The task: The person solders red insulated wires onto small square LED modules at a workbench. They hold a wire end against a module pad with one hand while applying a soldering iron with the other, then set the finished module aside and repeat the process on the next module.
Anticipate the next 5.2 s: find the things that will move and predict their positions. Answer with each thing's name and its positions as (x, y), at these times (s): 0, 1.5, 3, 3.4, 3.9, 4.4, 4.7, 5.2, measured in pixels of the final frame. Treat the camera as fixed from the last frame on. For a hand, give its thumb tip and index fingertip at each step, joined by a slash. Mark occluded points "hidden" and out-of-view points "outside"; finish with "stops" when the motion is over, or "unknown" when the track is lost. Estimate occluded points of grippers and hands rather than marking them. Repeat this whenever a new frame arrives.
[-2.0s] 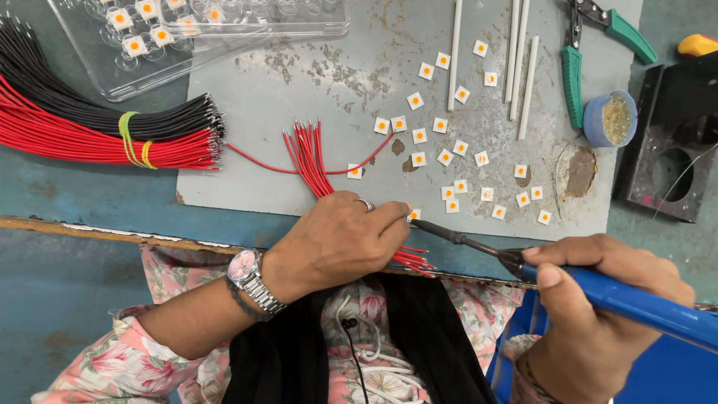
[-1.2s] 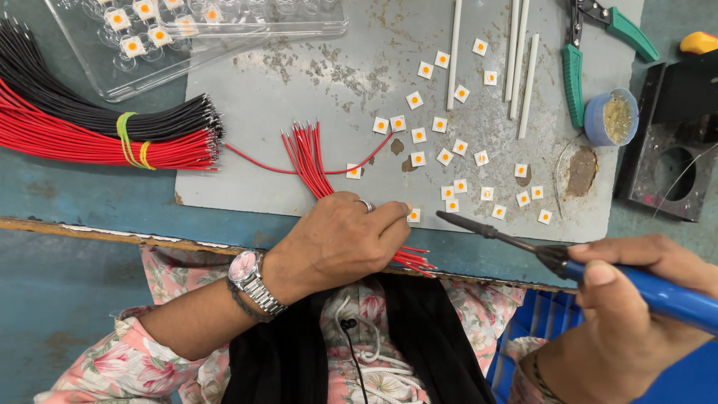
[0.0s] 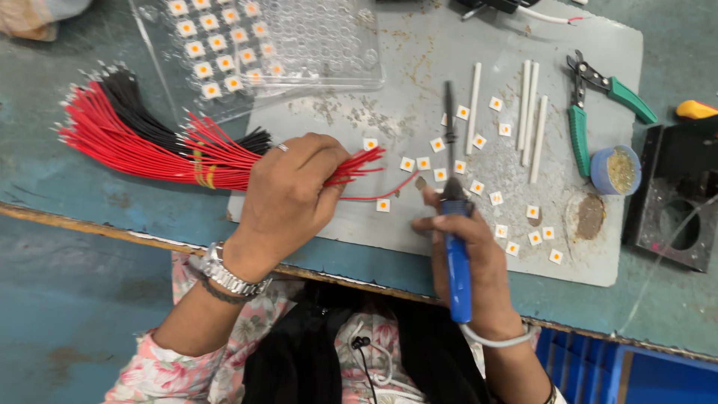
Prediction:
blue soldering iron: (454, 219) (495, 250) (587, 325) (580, 327) (564, 306) (616, 345) (586, 334) (576, 329)
small bunch of red wires: (280, 171) (353, 238) (364, 239) (364, 239) (363, 236) (360, 242) (364, 244) (365, 246)
white square LED module: (370, 145) (427, 174) stops
white square LED module: (384, 204) (384, 204) (435, 244) stops
left hand: (338, 178)/(342, 162) (395, 267)/(397, 259) (404, 267)/(407, 256) (404, 266)/(407, 256) (405, 260)/(406, 250) (403, 266)/(405, 258) stops
right hand: (436, 227)/(438, 209) (448, 257)/(483, 250) (548, 306)/(598, 303) (535, 296)/(554, 292) (544, 291)/(547, 283) (599, 323)/(607, 321) (552, 310)/(565, 318) (533, 297)/(544, 294)

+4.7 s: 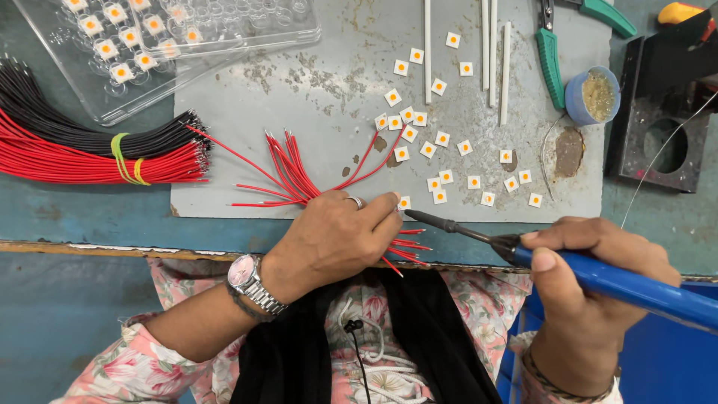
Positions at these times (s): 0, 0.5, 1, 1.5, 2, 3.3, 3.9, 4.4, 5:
blue soldering iron: (572, 267) (560, 264) (595, 259) (571, 212) (513, 198) (510, 175) (450, 177) (451, 180) (439, 188)
small bunch of red wires: (331, 211) (331, 213) (328, 215) (283, 212) (265, 198) (270, 185) (271, 197) (288, 208) (291, 209)
white square LED module: (381, 121) (381, 121) (381, 121) (357, 144) (352, 135) stops
white square LED module: (404, 203) (403, 202) (401, 201) (362, 187) (364, 190) (365, 141) (374, 174) (382, 198) (386, 198)
white square LED module: (402, 154) (402, 154) (402, 154) (402, 154) (402, 154) (402, 154) (398, 192) (405, 196) (400, 201)
left hand: (383, 229)/(377, 224) (380, 229)/(376, 224) (377, 230)/(377, 222) (340, 221)/(340, 206) (328, 212)/(322, 191) (322, 191)/(323, 173) (328, 212)/(338, 189) (341, 222)/(352, 204) (347, 227)/(360, 194)
right hand: (533, 248)/(550, 253) (511, 237)/(524, 232) (554, 234)/(559, 236) (543, 224)/(556, 190) (490, 203)/(491, 175) (468, 193)/(494, 167) (425, 193)/(434, 168) (418, 200)/(434, 180) (410, 206)/(424, 187)

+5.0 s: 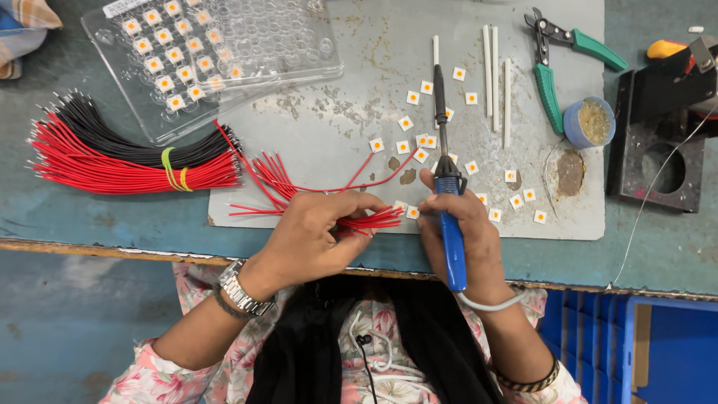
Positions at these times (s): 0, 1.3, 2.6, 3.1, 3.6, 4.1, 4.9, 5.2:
blue soldering iron: (449, 200) (461, 214) (602, 240) (569, 288) (558, 283) (565, 285) outside outside
small bunch of red wires: (314, 217) (324, 222) (332, 228) (333, 228) (335, 228) (334, 228) (312, 223) (310, 228)
white square LED module: (413, 212) (421, 224) (406, 228) stops
left hand: (364, 234)/(377, 205) (374, 249)/(376, 235) (385, 249)/(381, 241) (382, 248)/(379, 242) (382, 247)/(379, 241) (383, 246)/(377, 241) (356, 248)/(362, 239) (349, 251)/(357, 242)
right hand: (422, 218)/(435, 198) (425, 233)/(451, 211) (602, 279)/(628, 232) (529, 278)/(594, 260) (505, 265)/(518, 251) (517, 270)/(531, 259) outside outside/(706, 264)

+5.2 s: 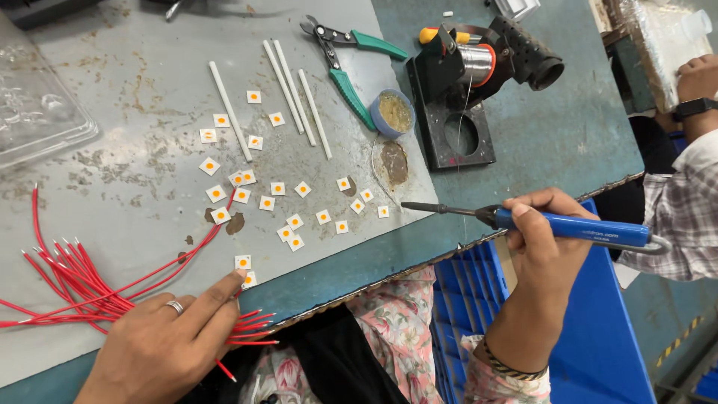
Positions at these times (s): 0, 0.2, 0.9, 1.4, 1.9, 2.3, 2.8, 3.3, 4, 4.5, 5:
blue soldering iron: (533, 222) (529, 222) (551, 222) (456, 255) (407, 282) (401, 287) (403, 280) (396, 283) (420, 263) (443, 218) (417, 204)
small bunch of red wires: (151, 320) (150, 320) (160, 313) (185, 302) (182, 302) (181, 304) (184, 303) (184, 302) (184, 302) (153, 290) (136, 246)
white square LED module: (243, 263) (243, 263) (243, 263) (243, 263) (243, 263) (243, 263) (243, 263) (243, 263) (243, 263) (238, 231) (229, 213)
white square LED module: (249, 279) (249, 279) (249, 279) (249, 279) (251, 274) (252, 274) (255, 273) (256, 272) (258, 272) (228, 220) (197, 168)
left hand: (216, 321)/(222, 307) (218, 320)/(221, 308) (231, 318)/(231, 303) (249, 301)/(240, 299) (247, 301)/(240, 301) (249, 304)/(241, 299) (249, 301)/(241, 296) (249, 304)/(240, 300) (249, 302)/(240, 298) (226, 277)/(224, 259) (186, 207)/(197, 219)
right hand: (524, 207)/(515, 207) (520, 207)/(513, 206) (544, 202)/(530, 208) (447, 244)/(457, 231) (365, 281)/(386, 265) (355, 286)/(371, 266) (358, 279)/(377, 265) (347, 284)/(360, 264) (387, 258)/(406, 247) (457, 212)/(483, 195) (432, 209)/(420, 195)

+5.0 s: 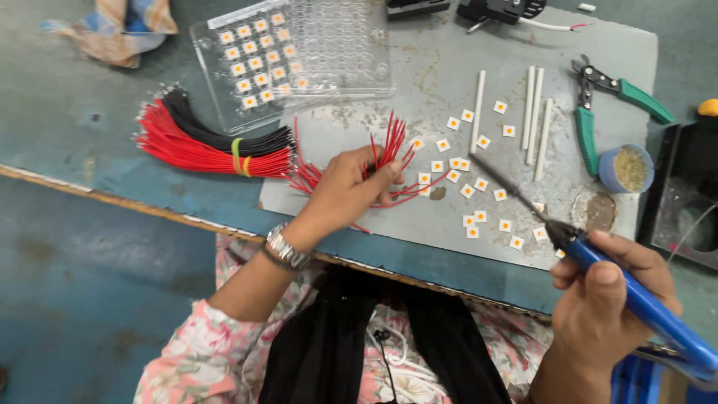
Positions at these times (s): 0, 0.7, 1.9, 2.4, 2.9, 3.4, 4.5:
blue soldering iron: (589, 258) (386, 220) (451, 217) (537, 202) (570, 235) (505, 227) (624, 286)
small bunch of red wires: (353, 177) (336, 159) (328, 228) (339, 224) (349, 230) (360, 233) (368, 232)
white square LED module: (417, 144) (408, 133) stops
left hand: (395, 167)/(393, 179) (350, 127)/(368, 135) (378, 244)/(385, 228) (384, 234)/(384, 212) (396, 228)/(388, 215) (404, 240)/(422, 223) (406, 253)/(409, 245)
right hand: (607, 269)/(595, 253) (352, 249)/(371, 228) (397, 246)/(438, 226) (469, 219)/(521, 209) (505, 246)/(557, 236) (461, 243)/(487, 231) (587, 294)/(630, 289)

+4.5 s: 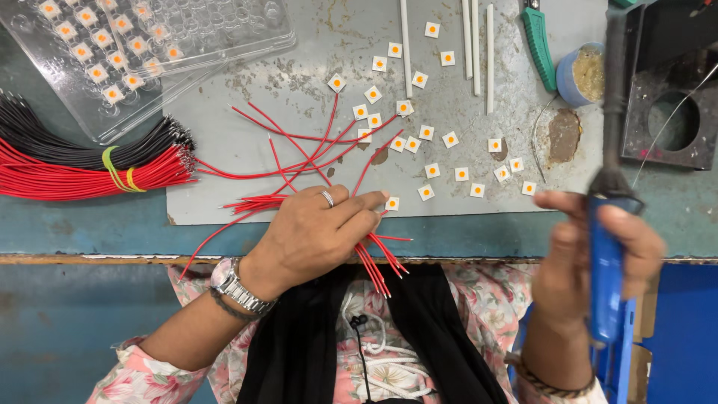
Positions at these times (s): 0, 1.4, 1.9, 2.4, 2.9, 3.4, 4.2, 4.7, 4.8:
blue soldering iron: (608, 213) outside outside outside (657, 226) (580, 231) (550, 245) stops
small bunch of red wires: (320, 215) (303, 220) (308, 220) (307, 213) (326, 203) stops
white square LED module: (392, 204) (392, 204) (392, 204) (392, 204) (392, 204) (365, 196) stops
left hand: (367, 227)/(368, 218) (352, 230)/(354, 220) (347, 238)/(353, 222) (352, 235)/(362, 209) (370, 221)/(369, 209) stops
right hand: (569, 230)/(615, 215) (713, 221)/(713, 223) outside outside outside/(693, 233) (550, 223)/(604, 203) (496, 229)/(537, 233) (504, 232)/(567, 216) (502, 229)/(555, 221)

